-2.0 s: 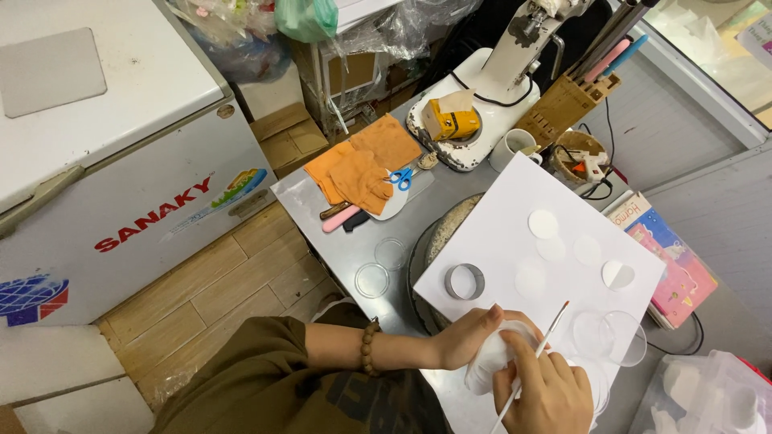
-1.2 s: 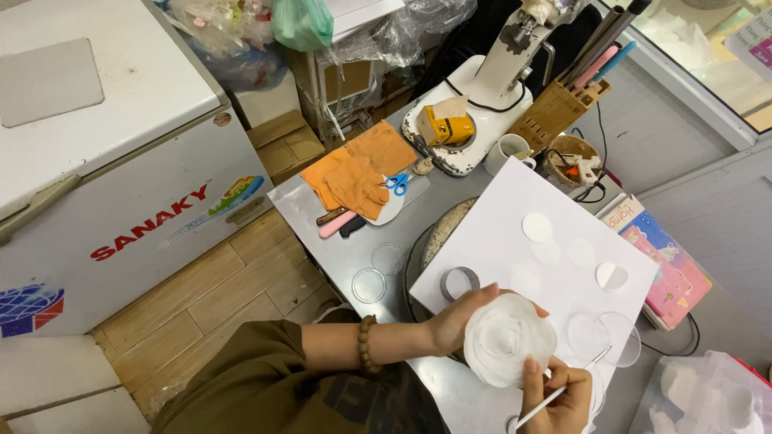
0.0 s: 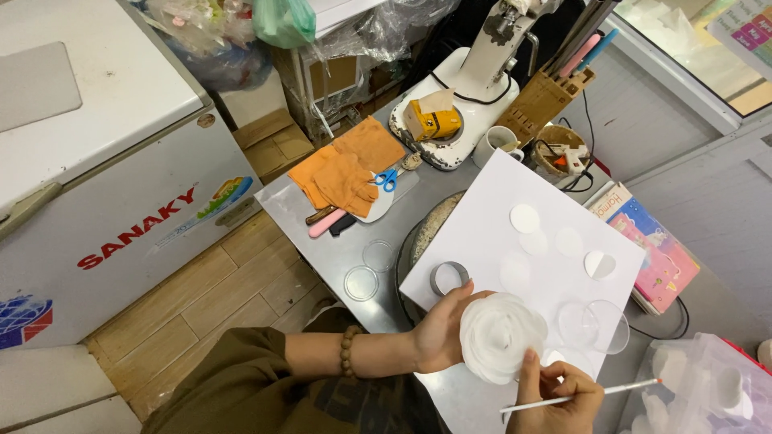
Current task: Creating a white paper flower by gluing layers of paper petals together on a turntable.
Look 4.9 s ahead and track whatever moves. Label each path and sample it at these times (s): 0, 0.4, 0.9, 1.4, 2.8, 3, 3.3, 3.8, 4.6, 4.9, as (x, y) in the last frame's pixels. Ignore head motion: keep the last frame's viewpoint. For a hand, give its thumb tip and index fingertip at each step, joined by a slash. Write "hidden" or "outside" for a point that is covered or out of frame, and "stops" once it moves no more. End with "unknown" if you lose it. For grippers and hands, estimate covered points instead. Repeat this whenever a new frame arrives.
white paper flower: (502, 338) (494, 344) (489, 345) (502, 362) (496, 350) (498, 338) (492, 328) stops
thin white paintbrush: (581, 395) (626, 407) (640, 342) (561, 383) (618, 408) (613, 411) (603, 417) (585, 362) (618, 375) (590, 367)
left hand: (469, 279)/(516, 303) (474, 301)/(516, 314) (455, 275)/(510, 314) (463, 283)/(518, 328) (460, 282)/(517, 320) (475, 284)/(515, 315) (471, 283)/(504, 300) (468, 281)/(501, 301) (470, 280)/(502, 302) (472, 281)/(507, 305)
right hand: (530, 355)/(554, 376) (643, 411)/(626, 388) (630, 321)/(630, 345) (583, 399)/(591, 397) (705, 403)/(687, 399) unknown

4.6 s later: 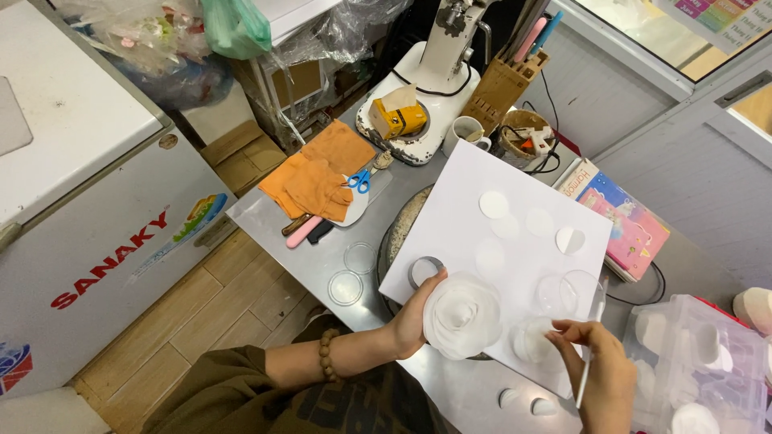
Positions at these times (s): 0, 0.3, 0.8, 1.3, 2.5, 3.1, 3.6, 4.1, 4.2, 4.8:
white paper flower: (462, 316) (464, 317) (463, 318) (470, 326) (470, 357) (470, 360) (466, 359) (467, 358) (468, 357) (485, 337)
thin white paintbrush: (590, 346) (564, 342) (589, 343) (612, 367) (520, 350) (526, 353) (509, 350) (518, 352) (516, 351) (559, 363)
white paper petal: (539, 332) (537, 336) (541, 336) (532, 341) (484, 335) (485, 338) (479, 336) (482, 336) (482, 335) hidden
left hand: (441, 271)/(475, 289) (443, 272)/(480, 291) (442, 272)/(479, 292) (448, 279)/(484, 296) (454, 290)/(499, 328) (456, 294)/(497, 331) (457, 300)/(492, 329) (457, 300)/(495, 333) (458, 302)/(494, 334) (456, 293)/(498, 306)
right hand: (547, 339)/(568, 340) (533, 349)/(556, 346) (545, 341)/(562, 329) (559, 360)/(575, 346) (502, 354)/(496, 343) (504, 358)/(493, 342) (492, 347)/(491, 342) (492, 348)/(494, 345) (492, 346)/(494, 344) (513, 349)/(529, 332)

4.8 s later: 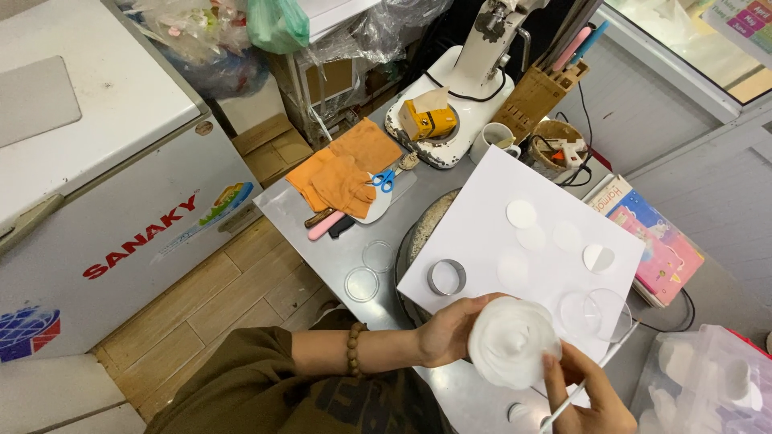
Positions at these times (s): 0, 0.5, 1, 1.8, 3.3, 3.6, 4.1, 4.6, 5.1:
white paper flower: (513, 342) (512, 345) (511, 343) (512, 339) (493, 323) (496, 322) (499, 322) (488, 306) (491, 312)
thin white paintbrush: (589, 377) (583, 362) (649, 360) (572, 374) (615, 368) (654, 392) (662, 381) (633, 389) (608, 365)
white paper petal: hidden hidden hidden hidden hidden (618, 356) (627, 357) (578, 355) (562, 347)
left hand: (487, 294)/(529, 312) (509, 340)/(528, 322) (488, 279)/(536, 313) (494, 290)/(530, 315) (474, 282)/(510, 299) (475, 280)/(510, 298) (484, 280)/(517, 300) (467, 269)/(503, 284) (469, 272)/(506, 290)
right hand: (541, 358)/(558, 342) (533, 352)/(555, 333) (636, 359)/(653, 320) (594, 397)/(589, 380) (574, 352)/(596, 355) (601, 362)/(615, 364) (621, 366)/(629, 351) (599, 370)/(605, 362) (567, 364)/(582, 355)

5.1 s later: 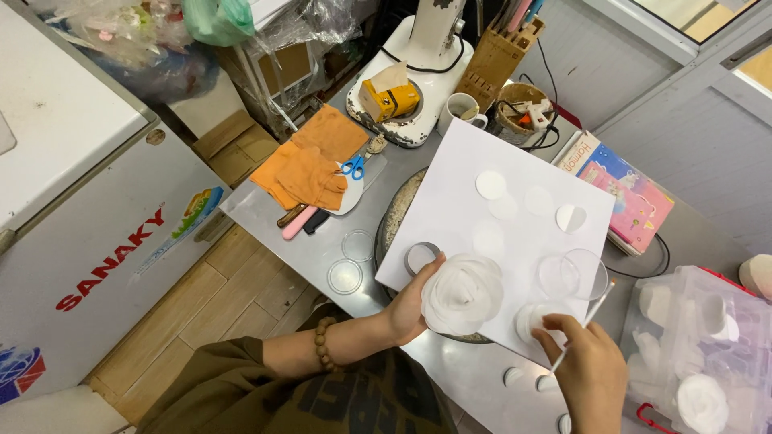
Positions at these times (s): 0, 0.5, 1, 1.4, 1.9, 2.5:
white paper flower: (462, 294) (459, 293) (463, 295) (471, 304) (473, 313) (470, 314)
thin white paintbrush: (579, 330) (598, 338) (610, 353) (614, 346) (566, 340) (543, 331)
white paper petal: (534, 318) (540, 320) (547, 316) (527, 315) (493, 306) (483, 293)
left hand: (436, 257)/(475, 269) (434, 256)/(471, 268) (436, 258)/(472, 268) (448, 263)/(481, 277) (453, 270)/(487, 285) (451, 271)/(486, 286)
right hand: (541, 334)/(554, 323) (556, 329)/(557, 311) (563, 335)/(572, 324) (553, 338)/(560, 322) (509, 320)/(515, 306) (499, 312)/(503, 304)

